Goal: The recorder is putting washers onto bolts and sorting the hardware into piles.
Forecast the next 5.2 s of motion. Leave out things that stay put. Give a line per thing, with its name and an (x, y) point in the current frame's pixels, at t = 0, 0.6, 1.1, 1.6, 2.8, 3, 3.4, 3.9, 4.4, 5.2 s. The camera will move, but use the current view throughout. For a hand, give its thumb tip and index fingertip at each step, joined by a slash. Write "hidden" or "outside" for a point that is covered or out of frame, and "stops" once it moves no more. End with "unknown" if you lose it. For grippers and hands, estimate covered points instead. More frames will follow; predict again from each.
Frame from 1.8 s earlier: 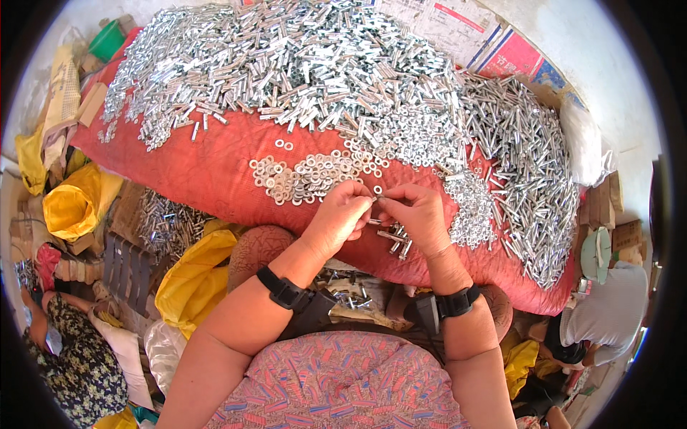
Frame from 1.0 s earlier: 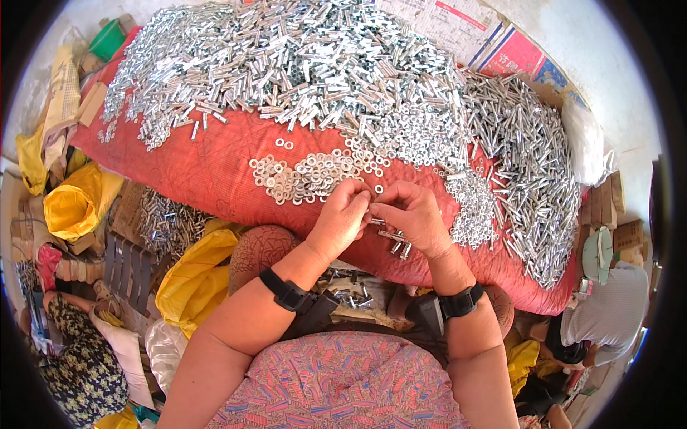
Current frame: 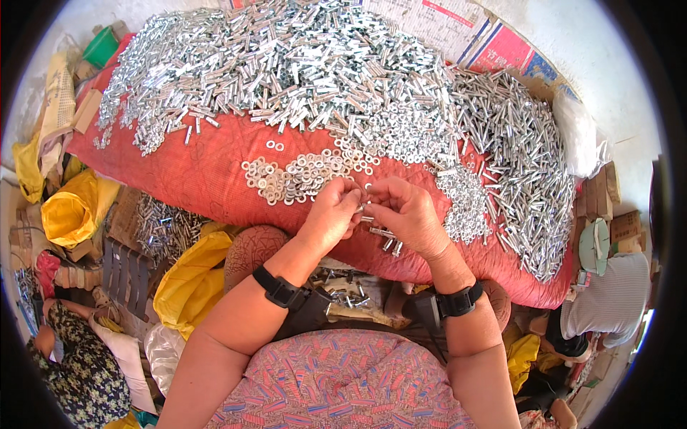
silver metal sleeve: hidden hidden hidden hidden (360, 189) (360, 189) (353, 189) (350, 200) (347, 202) (354, 203)
steel bolt: hidden hidden hidden hidden (371, 213) (369, 214) (364, 201) (350, 188) (351, 192) (359, 197)
left hand: (359, 189)/(360, 192) (365, 190)/(364, 192) (388, 221)/(385, 212) (330, 133)/(329, 124) (360, 192)/(361, 190) (362, 193)/(362, 191) (356, 193)/(356, 194) (350, 194)/(355, 196) (349, 190)/(357, 196) (357, 194)/(358, 199)
right hand: (371, 208)/(369, 202) (382, 198)/(379, 212) (473, 194)/(476, 190) (493, 215)/(492, 213) (373, 229)/(374, 191) (374, 230)/(373, 184) (372, 208)/(386, 168) (445, 195)/(449, 198) (412, 191)/(412, 188) (374, 189)/(378, 187)

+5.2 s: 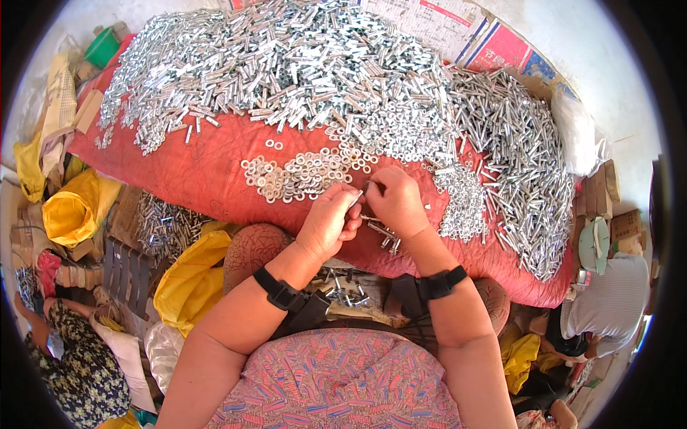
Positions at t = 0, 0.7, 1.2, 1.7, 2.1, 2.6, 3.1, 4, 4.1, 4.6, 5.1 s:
steel bolt: (357, 195) (366, 203) (364, 203) (366, 204) (368, 206) (364, 212) (367, 220) (375, 214) (368, 208) (371, 218) hidden
left hand: (355, 193)/(356, 197) (361, 202)/(364, 202) (360, 194)/(364, 198) (357, 191)/(363, 193) (359, 193)/(363, 193) (366, 199)/(368, 194) (368, 202)/(370, 196) (367, 198)/(367, 189) (364, 196)/(365, 187) (368, 202)/(368, 193) (384, 229)/(384, 216)
right hand: (372, 188)/(376, 186) (375, 209)/(376, 205) (373, 199)/(374, 199) (410, 167)/(414, 165) (376, 210)/(378, 206) (373, 211)/(379, 211) (374, 215)/(380, 222) (385, 214)/(381, 223) (385, 221)/(382, 231) (379, 214)/(381, 215) (431, 197)/(432, 210)

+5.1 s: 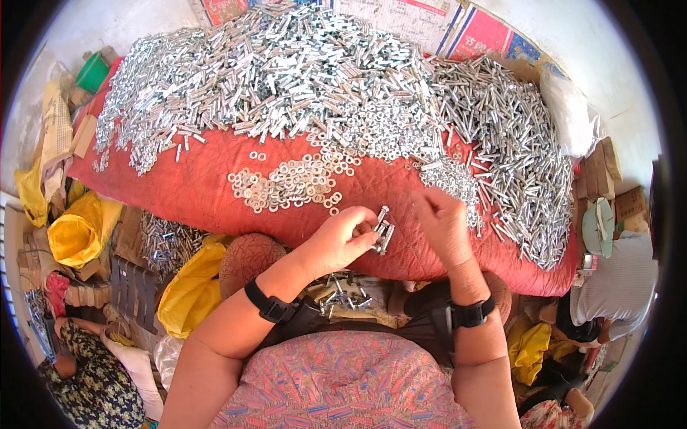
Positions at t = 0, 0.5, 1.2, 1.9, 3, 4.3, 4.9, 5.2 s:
silver metal sleeve: hidden hidden (345, 192) (341, 195) (334, 203) (330, 204) (339, 204) (342, 207)
steel bolt: hidden hidden (359, 216) (361, 211) (333, 190) (334, 193) (344, 195) (348, 202)
left hand: (373, 230)/(373, 218) (348, 146)/(343, 139) (346, 196)/(348, 196) (339, 197)/(340, 198) (331, 195)/(338, 196) (328, 193)/(338, 199) (335, 196)/(340, 199) (343, 202)/(346, 202)
right hand: (418, 194)/(422, 207) (483, 203)/(483, 201) (369, 229)/(364, 196) (371, 221)/(376, 217) (410, 169)/(412, 170) (354, 177)/(356, 178) (356, 188)/(358, 187) (356, 208)/(355, 203)

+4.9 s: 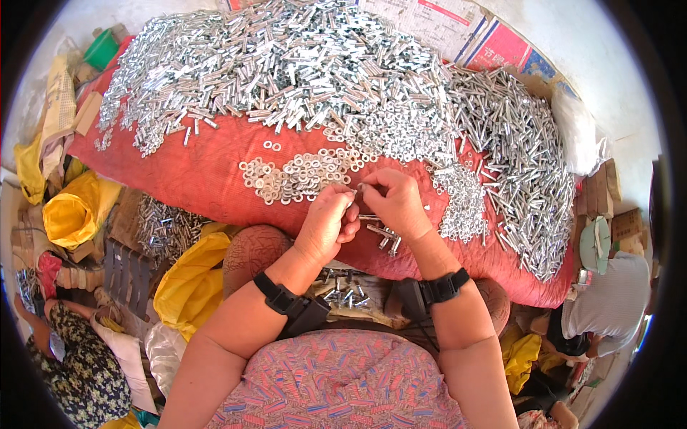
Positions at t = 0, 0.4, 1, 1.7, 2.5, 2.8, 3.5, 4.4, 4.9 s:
silver metal sleeve: (351, 202) (354, 205) (359, 210) (360, 209) (362, 221) hidden hidden hidden hidden
steel bolt: (357, 193) (361, 201) (364, 206) (367, 205) (370, 216) (370, 219) (375, 217) hidden hidden
left hand: (348, 194)/(353, 197) (356, 201)/(358, 200) (355, 194)/(361, 197) (355, 196)/(359, 197) (366, 208)/(370, 208) (366, 208)/(368, 208) (367, 204)/(367, 197) (347, 138)/(339, 127) (343, 151)/(337, 143)
right hand: (369, 187)/(371, 186) (369, 207)/(368, 202) (408, 164)/(410, 164) (377, 210)/(379, 207) (377, 223)/(380, 216) (375, 225)/(376, 221) (385, 220)/(383, 232) (491, 219)/(494, 223) (490, 216)/(495, 219)

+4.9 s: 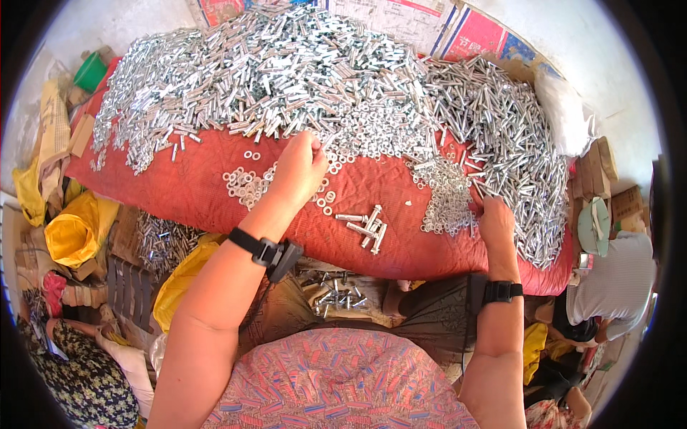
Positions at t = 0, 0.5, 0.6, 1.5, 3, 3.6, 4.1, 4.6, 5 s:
silver metal sleeve: (323, 147) (349, 203) (352, 203) (341, 211) hidden hidden hidden (338, 209) (337, 209)
steel bolt: hidden hidden (476, 176) (346, 216) hidden (336, 200) (340, 206) stops
left hand: (321, 154)/(315, 147) (341, 208)/(348, 206) (343, 209)/(350, 209) (335, 194)/(343, 208) (317, 193)/(320, 193) (330, 199)/(331, 198) (334, 201)/(339, 198) (334, 193)/(338, 191) (331, 193)/(336, 192)
right hand: (479, 207)/(485, 210) (483, 197)/(486, 193) (476, 192)/(480, 188) (380, 210)/(383, 212) (338, 197)/(340, 193) (346, 204)/(347, 202) (347, 206)/(348, 207) (402, 158)/(404, 158) (399, 156)/(403, 153)

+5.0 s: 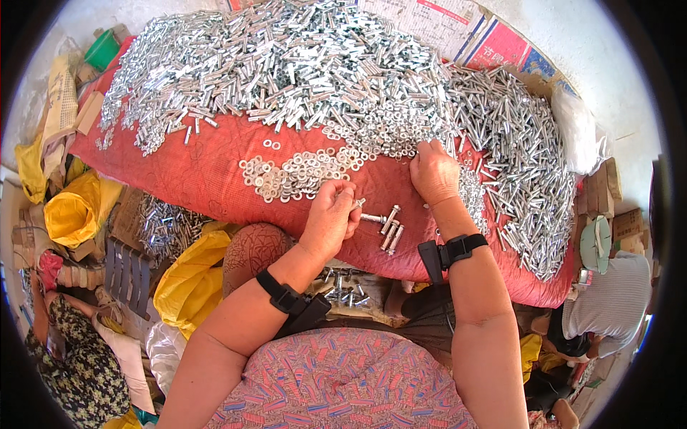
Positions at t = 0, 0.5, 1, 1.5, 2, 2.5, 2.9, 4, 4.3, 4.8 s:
steel bolt: (361, 202) (363, 201) (363, 202) (364, 203) (364, 208) (366, 218) (370, 215) hidden hidden hidden
silver metal sleeve: hidden hidden hidden hidden hidden hidden hidden hidden (339, 144) (357, 194)
left hand: (350, 190)/(354, 188) (351, 190)/(355, 188) (351, 191)/(356, 190) (352, 191)/(357, 190) (359, 194)/(361, 194) (366, 199)/(367, 196) (366, 195)/(367, 193) (312, 125)/(306, 117) (340, 149)/(337, 149) (357, 197)/(360, 195)
right hand: (418, 158)/(421, 156) (411, 165)/(412, 161) (412, 156)/(413, 158) (374, 208)/(374, 204) (374, 211)/(377, 205) (372, 213)/(377, 218) (384, 207)/(382, 219) (490, 196)/(489, 191) (484, 192)/(484, 183) (475, 174)/(476, 170)

